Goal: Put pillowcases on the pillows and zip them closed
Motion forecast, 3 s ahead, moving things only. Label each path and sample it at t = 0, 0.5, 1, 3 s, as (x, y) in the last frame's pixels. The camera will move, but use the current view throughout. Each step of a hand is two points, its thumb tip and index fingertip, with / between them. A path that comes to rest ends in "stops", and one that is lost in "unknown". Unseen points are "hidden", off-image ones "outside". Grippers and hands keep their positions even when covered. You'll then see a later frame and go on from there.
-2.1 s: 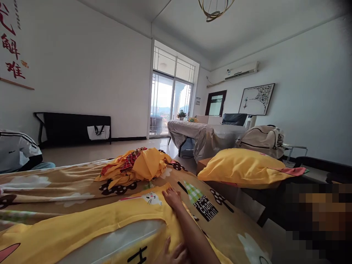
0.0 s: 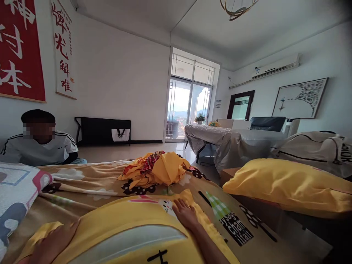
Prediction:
pillow in yellow rabbit-print pillowcase: (129, 235) (123, 236) (127, 233) (126, 247)
right hand: (175, 202)/(174, 197) (189, 204)/(192, 210) (181, 195)/(183, 188) unknown

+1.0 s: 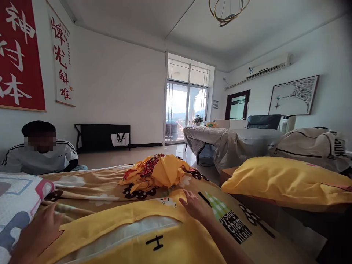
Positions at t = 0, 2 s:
pillow in yellow rabbit-print pillowcase: (129, 236) (128, 249)
left hand: (66, 213)/(69, 212) outside/(184, 252)

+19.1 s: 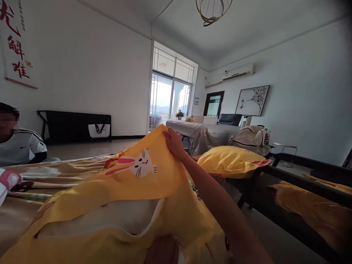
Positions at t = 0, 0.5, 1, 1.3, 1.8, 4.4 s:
pillow in yellow rabbit-print pillowcase: (115, 216) (114, 218) (123, 217) (130, 215) (131, 213) (109, 220)
right hand: (164, 132)/(164, 137) (154, 136)/(155, 140) (167, 144)/(167, 148) (172, 143)/(173, 148) (172, 143)/(173, 146) (143, 177)/(142, 170)

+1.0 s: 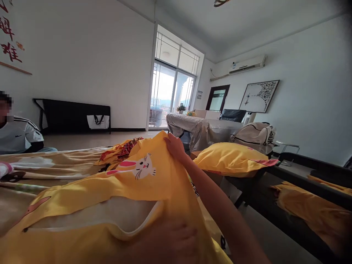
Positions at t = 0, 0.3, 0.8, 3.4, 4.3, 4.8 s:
pillow in yellow rabbit-print pillowcase: (113, 214) (120, 213) (120, 211) (101, 213) (97, 225) (99, 221)
right hand: (164, 138)/(164, 142) (169, 137)/(170, 142) (169, 137)/(170, 140) (138, 171)/(138, 164) (181, 215)/(177, 204) (150, 170)/(151, 158)

